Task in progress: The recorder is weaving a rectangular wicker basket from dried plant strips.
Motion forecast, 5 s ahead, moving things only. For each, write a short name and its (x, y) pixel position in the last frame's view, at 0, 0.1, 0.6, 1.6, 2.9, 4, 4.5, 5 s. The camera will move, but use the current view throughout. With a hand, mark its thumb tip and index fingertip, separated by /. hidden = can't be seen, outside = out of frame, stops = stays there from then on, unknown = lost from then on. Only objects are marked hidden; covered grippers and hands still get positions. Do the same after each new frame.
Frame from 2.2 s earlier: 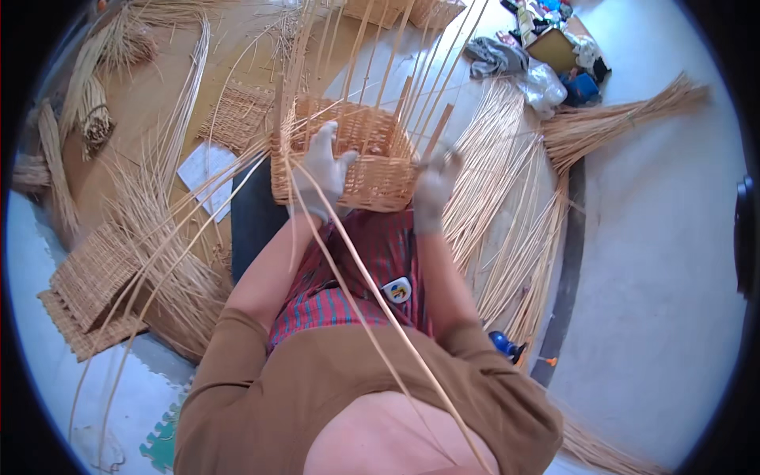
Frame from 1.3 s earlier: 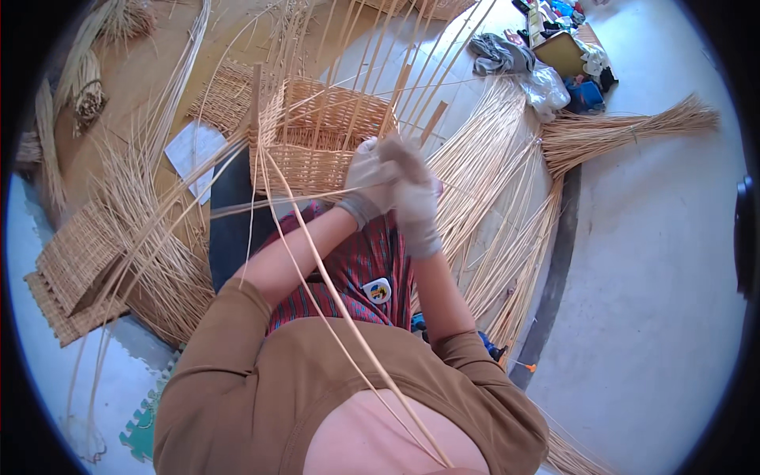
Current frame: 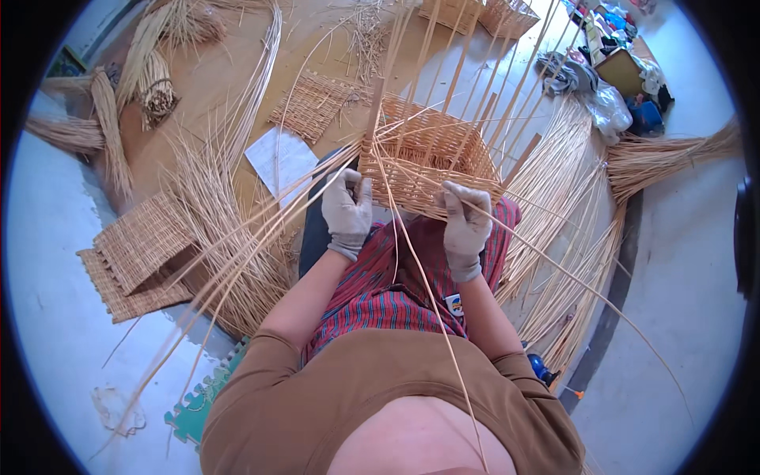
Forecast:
left hand: (365, 179)/(354, 178) (364, 182)/(358, 183) (376, 191)/(373, 171) (378, 200)/(381, 178) (454, 163)/(447, 166) (354, 174)/(353, 169) (356, 173)/(352, 164) (367, 178)/(379, 138)
right hand: (450, 190)/(457, 187) (460, 180)/(464, 178) (399, 174)/(421, 142) (468, 158)/(474, 156) (487, 130)/(502, 111) (533, 287)/(507, 293) (393, 228)/(399, 221) (375, 238)/(374, 230)

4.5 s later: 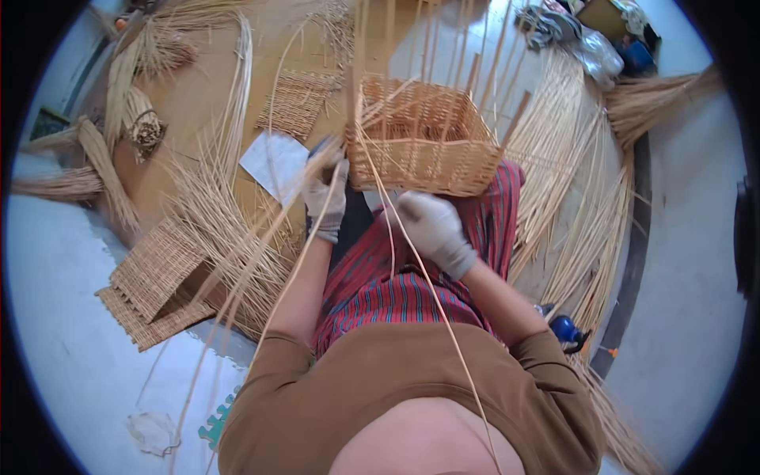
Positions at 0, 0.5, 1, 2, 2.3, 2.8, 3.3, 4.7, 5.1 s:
left hand: (345, 160)/(339, 151) (355, 163)/(361, 121) (372, 148)/(359, 123) (426, 125)/(405, 118) (427, 109)/(406, 87) (462, 133)/(451, 115) (467, 145)/(486, 117) (356, 163)/(352, 131) (344, 167)/(341, 138)
right hand: (387, 208)/(392, 200) (373, 221)/(370, 213) (385, 76)/(392, 35) (493, 113)/(507, 92) (502, 139)/(499, 133) (533, 84)/(558, 69) (549, 141)/(552, 126) (372, 79)/(415, 97) (382, 65)/(359, 81)

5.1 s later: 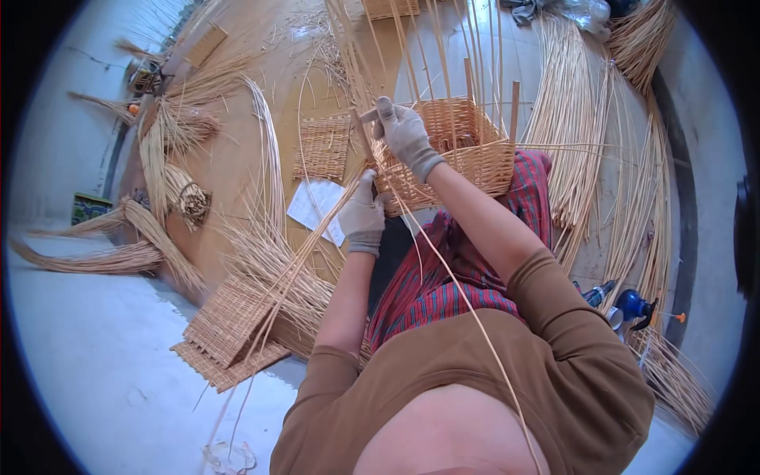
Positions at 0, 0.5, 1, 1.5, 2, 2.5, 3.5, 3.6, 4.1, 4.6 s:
unfinished rectangular wicker basket: (445, 152) (450, 150) (433, 150) (428, 150) (430, 153) (439, 152) (438, 150) (446, 145) (432, 152) (432, 149)
left hand: (380, 198)/(369, 173) (382, 201)/(369, 178) (409, 166)/(389, 140) (454, 171)/(457, 133) (457, 172)/(449, 156) (379, 187)/(364, 169) (383, 174)/(365, 163) (399, 192)/(393, 185) (434, 147)/(426, 149) (475, 169)/(488, 131)
right hand: (379, 99)/(367, 118) (395, 119)/(387, 104) (477, 144)/(466, 150) (504, 128)/(506, 117) (498, 169)/(493, 157) (374, 247)/(374, 234) (421, 159)/(427, 155) (401, 145)/(415, 154) (456, 113)/(456, 86) (498, 92)/(505, 56)

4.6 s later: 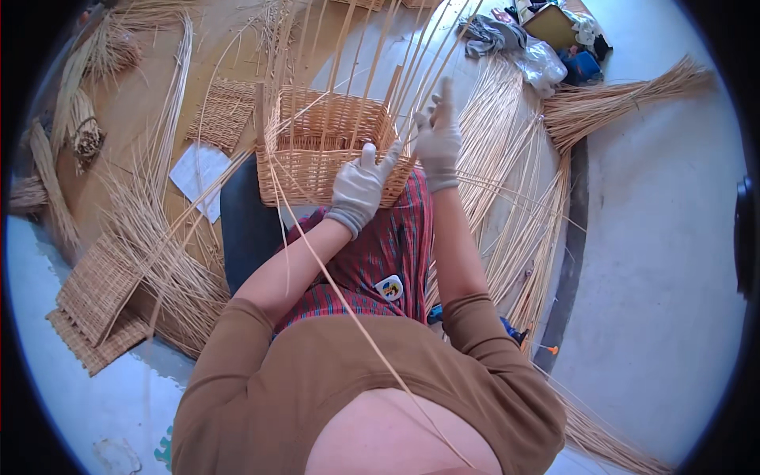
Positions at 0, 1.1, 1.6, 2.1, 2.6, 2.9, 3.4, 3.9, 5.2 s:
left hand: (369, 178)/(396, 145) (255, 186)/(255, 154) (269, 182)/(265, 153) (268, 182)/(264, 160) (301, 185)/(301, 142) (298, 174)/(316, 146) (341, 171)/(369, 149) (262, 160)/(253, 157) (326, 177)/(333, 137)
right hand: (422, 111)/(447, 82) (277, 89)/(318, 95) (287, 99)/(275, 115) (323, 132)/(310, 120) (341, 100)/(348, 77) (398, 150)/(421, 132) (440, 151)/(446, 133) (324, 199)/(319, 184) (373, 93)/(416, 60)

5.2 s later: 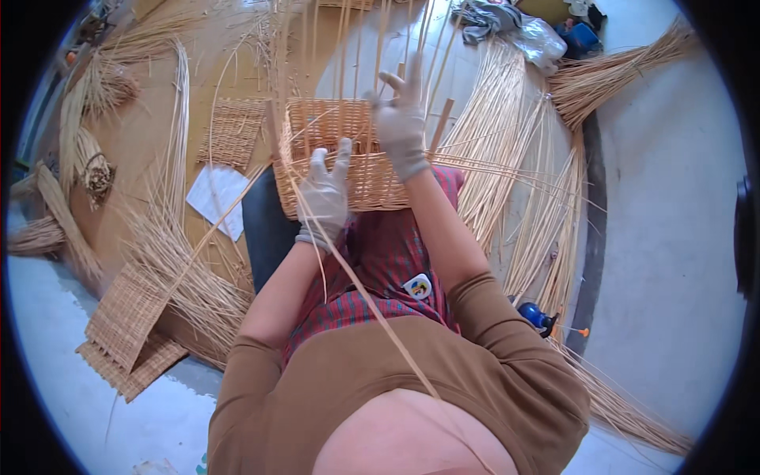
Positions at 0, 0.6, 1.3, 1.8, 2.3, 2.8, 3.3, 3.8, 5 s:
left hand: (343, 184)/(345, 144) (391, 178)/(409, 155) (293, 187)/(278, 178) (317, 188)/(322, 145) (366, 176)/(388, 143) (282, 170)/(273, 168) (294, 173)/(292, 149) (300, 171)/(284, 160) (295, 189)/(278, 160)
right hand: (378, 96)/(416, 56) (474, 162)/(481, 151) (332, 197)/(323, 191) (344, 96)/(366, 56) (438, 119)/(451, 93) (334, 208)/(326, 196) (350, 192)/(343, 178) (392, 152)/(392, 143) (290, 98)/(299, 103)

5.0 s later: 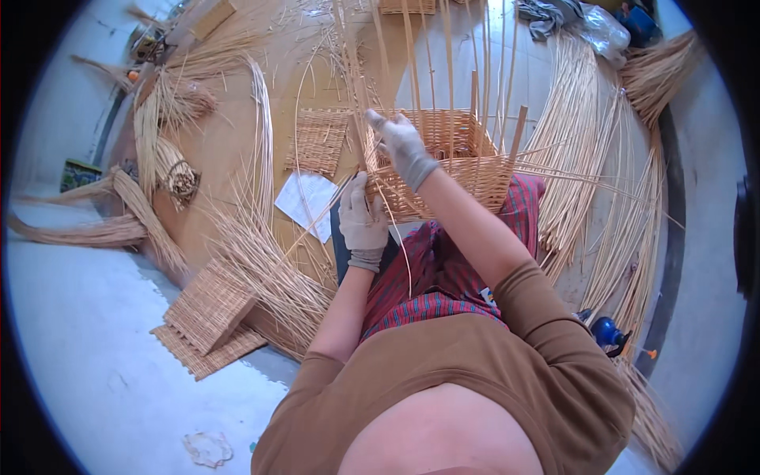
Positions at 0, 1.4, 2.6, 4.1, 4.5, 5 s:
unfinished rectangular wicker basket: (439, 164) (428, 163) (434, 164) (428, 161) (422, 167) (423, 171)
left hand: (379, 199)/(362, 172) (405, 190)/(416, 160) (364, 178)/(358, 170) (397, 195)/(389, 176) (391, 185)/(350, 162) (374, 156)/(374, 154)
right hand: (368, 113)/(378, 116) (495, 159)/(501, 144) (355, 235)/(347, 204) (446, 215)/(445, 198) (381, 246)/(365, 237) (366, 92)/(362, 86)

